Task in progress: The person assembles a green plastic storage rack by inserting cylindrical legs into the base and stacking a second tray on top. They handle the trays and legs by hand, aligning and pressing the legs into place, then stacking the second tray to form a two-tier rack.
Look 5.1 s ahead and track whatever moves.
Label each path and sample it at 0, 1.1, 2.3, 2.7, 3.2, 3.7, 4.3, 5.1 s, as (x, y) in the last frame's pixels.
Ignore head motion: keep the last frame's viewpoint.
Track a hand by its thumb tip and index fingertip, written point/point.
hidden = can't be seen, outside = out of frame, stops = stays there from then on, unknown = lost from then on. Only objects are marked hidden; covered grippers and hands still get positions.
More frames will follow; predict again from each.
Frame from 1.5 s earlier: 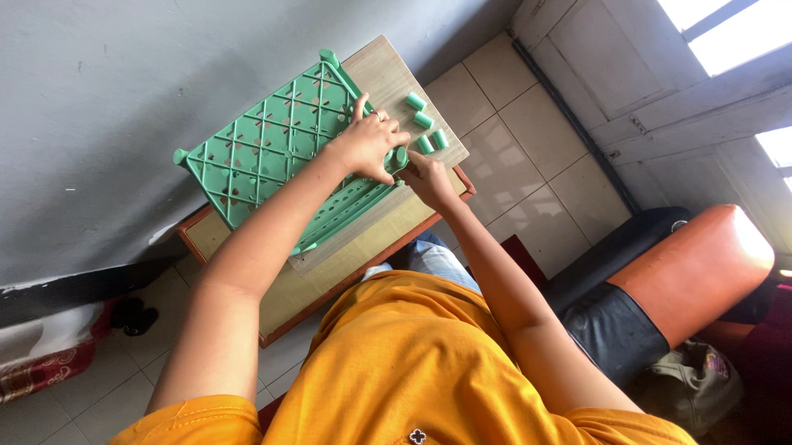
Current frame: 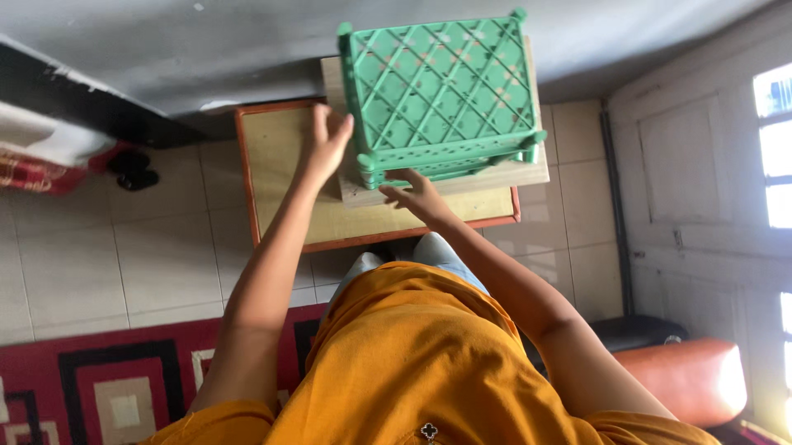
green plastic tiered rack: (439, 101) (433, 103) (453, 93) (454, 95) (449, 91) (449, 102) (452, 98) (438, 86)
left hand: (351, 116)/(341, 117) (344, 156)/(357, 168) (351, 50)/(364, 49) (364, 44)/(378, 56) (350, 46)/(369, 63) (349, 49)/(363, 65) outside (494, 103)/(486, 60)
right hand: (387, 186)/(387, 177) (373, 171)/(367, 174) (345, 28)/(359, 31) (349, 32)/(360, 31) (341, 37)/(355, 35) (339, 42)/(342, 28) outside (527, 84)/(537, 68)

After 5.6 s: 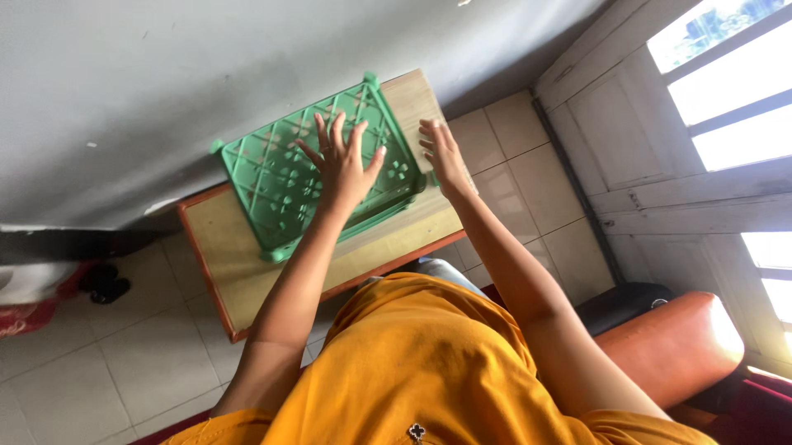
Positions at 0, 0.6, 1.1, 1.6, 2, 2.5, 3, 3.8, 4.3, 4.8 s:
short green cylindrical leg: (456, 173) (456, 173) (452, 170) (460, 110) (366, 56) (355, 78) (362, 84) (361, 65) stops
short green cylindrical leg: hidden (432, 179) (432, 179) (432, 179) (432, 179) (432, 179) (432, 179) (434, 175) (427, 175) (429, 136)
left hand: (382, 149)/(363, 124) (463, 96)/(462, 86) (432, 76)/(433, 66) (362, 91)/(336, 62) (380, 110)/(339, 94) (381, 112)/(342, 96) (385, 115)/(345, 96) (395, 120)/(362, 83) (425, 202)/(412, 149) (411, 195)/(403, 169)
right hand: (437, 124)/(424, 122) (466, 152)/(466, 150) (445, 176)/(455, 174) (457, 116)/(462, 116) (363, 57)/(363, 52) (348, 67)/(353, 71) (354, 72)/(363, 81) (433, 165)/(438, 167) (419, 180)/(429, 160) (422, 148)/(426, 118)

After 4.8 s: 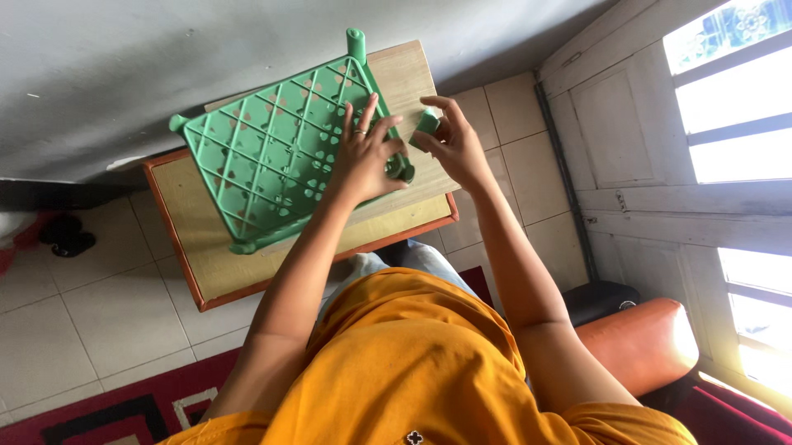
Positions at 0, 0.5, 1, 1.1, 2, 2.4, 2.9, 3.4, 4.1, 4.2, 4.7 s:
green plastic tiered rack: (292, 151) (299, 148) (298, 146) (300, 148) (300, 146) (299, 155) (298, 164) (298, 164) (300, 177) (300, 173) (310, 163)
short green cylindrical leg: (426, 125) (430, 144) (415, 158) (418, 159) (419, 165) stops
short green cylindrical leg: hidden hidden hidden hidden (435, 140) (432, 136) (435, 132) (234, 91) (169, 139) (170, 137) (191, 131)
left hand: (402, 186)/(396, 158) (411, 173)/(403, 148) (415, 172)/(405, 145) (414, 171)/(406, 144) (416, 178)/(414, 154) (423, 187)/(413, 152) (407, 164)/(394, 129) (136, 197)/(123, 184) (171, 157)/(166, 151) (176, 155)/(170, 151) (200, 152)/(192, 142)
right hand: (417, 138)/(425, 106) (419, 149)/(434, 138) (412, 143)/(417, 164) (415, 143)/(423, 156) (441, 140)/(445, 136) (427, 142)/(439, 135) (426, 126)/(432, 125) (244, 98)/(231, 79) (167, 152)/(163, 144) (169, 152)/(166, 141) (189, 136)/(192, 131)

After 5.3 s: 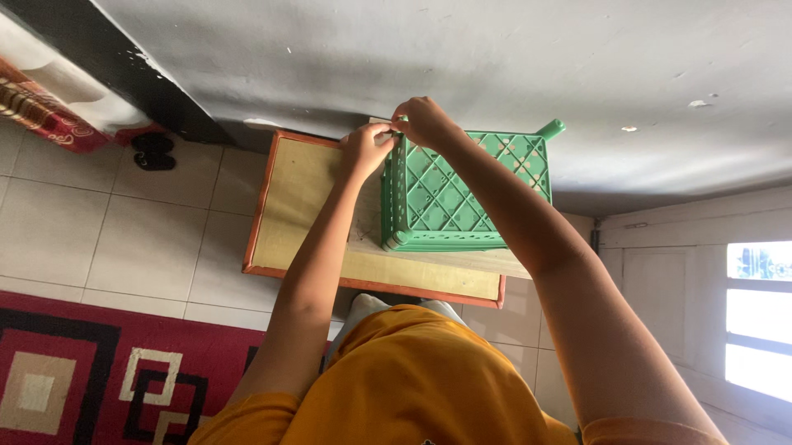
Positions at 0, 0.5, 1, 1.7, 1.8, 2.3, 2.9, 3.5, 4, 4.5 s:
green plastic tiered rack: (464, 189) (481, 179) (481, 179) (481, 179) (481, 179) (481, 179) (481, 179) (486, 188) stops
short green cylindrical leg: (401, 121) (418, 116) stops
short green cylindrical leg: (524, 207) (524, 207) (524, 207) (523, 206) (520, 206) (556, 175) (435, 209) (425, 225) (411, 224) (405, 231)
left hand: (396, 137)/(391, 125) (405, 93)/(425, 67) (567, 145)/(596, 138) (592, 148)/(606, 149) (587, 146)/(598, 145) (511, 145)/(511, 136) (417, 188)/(418, 188) (410, 238)/(416, 224) (405, 243)/(410, 227) (389, 152)/(389, 152)
right hand: (394, 123)/(396, 122) (589, 113)/(539, 95) (688, 207)/(633, 172) (533, 210)/(541, 205) (528, 209)/(537, 206) (570, 179)/(573, 175) (452, 210)/(453, 198) (417, 238)/(420, 227) (409, 242)/(413, 235) (590, 169)/(579, 163)

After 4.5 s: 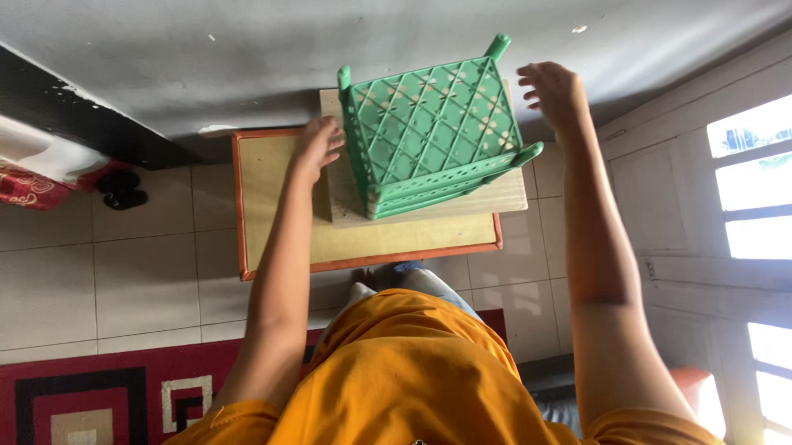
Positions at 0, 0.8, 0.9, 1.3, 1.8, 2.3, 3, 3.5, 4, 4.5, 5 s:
green plastic tiered rack: (431, 133) (428, 127) (427, 120) (421, 137) (423, 137) (426, 126) (449, 112) (451, 105) (453, 99) (457, 109) (450, 97)
short green cylindrical leg: (497, 47) (521, 56) (523, 87) (506, 184) (498, 203) (485, 207) (517, 200) (506, 194) (508, 196) (524, 207) (508, 192)
short green cylindrical leg: (528, 153) (517, 176) (509, 187) (479, 225) (474, 222) (465, 213) hidden hidden hidden hidden hidden
short green cylindrical leg: (344, 78) (335, 83) (338, 108) (345, 184) (353, 205) (351, 192) (382, 200) (389, 198) (384, 199) (383, 209) (385, 200)
short green cylindrical leg: (372, 198) (359, 208) (362, 212) (356, 230) (362, 226) (360, 204) hidden hidden hidden hidden hidden
left hand: (331, 123)/(334, 123) (303, 82)/(345, 108) (303, 83)/(344, 114) (355, 112)/(338, 120) (352, 114)/(341, 122) (346, 71)/(346, 78) (380, 76)/(372, 72) (380, 111)/(367, 97) (384, 93)/(372, 83) (381, 63)/(371, 53) (379, 78)/(367, 64)
right hand: (530, 78)/(520, 77) (524, 97)/(501, 101) (546, 82)/(504, 104) (511, 97)/(502, 115) (487, 108)/(487, 124) (505, 93)/(490, 109) (549, 65)/(523, 76) (574, 88)/(537, 103) (564, 72)/(540, 81) (563, 61)/(548, 59) (547, 75)/(541, 63)

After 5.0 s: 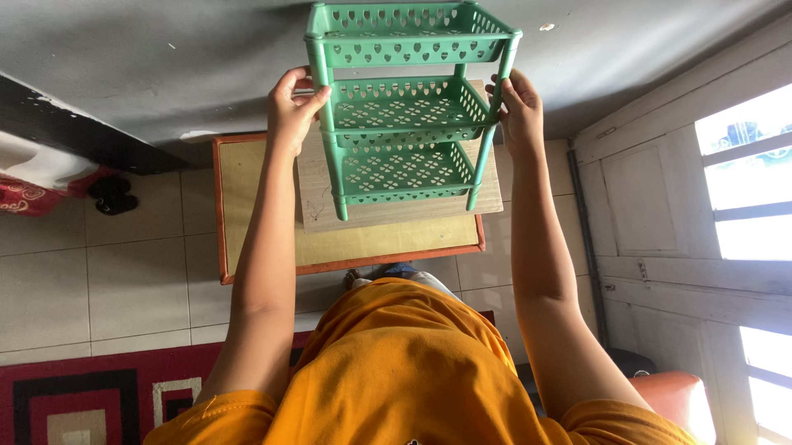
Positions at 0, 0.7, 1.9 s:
green plastic tiered rack: (406, 105) (406, 89) (403, 106)
short green cylindrical leg: (471, 200) (458, 181) (453, 182)
short green cylindrical leg: (342, 210) (345, 188) (347, 191)
left hand: (329, 88)/(319, 73) (337, 124)/(322, 113) (323, 114)/(308, 102)
right hand: (506, 82)/(501, 69) (530, 74)/(491, 83) (495, 94)/(482, 99)

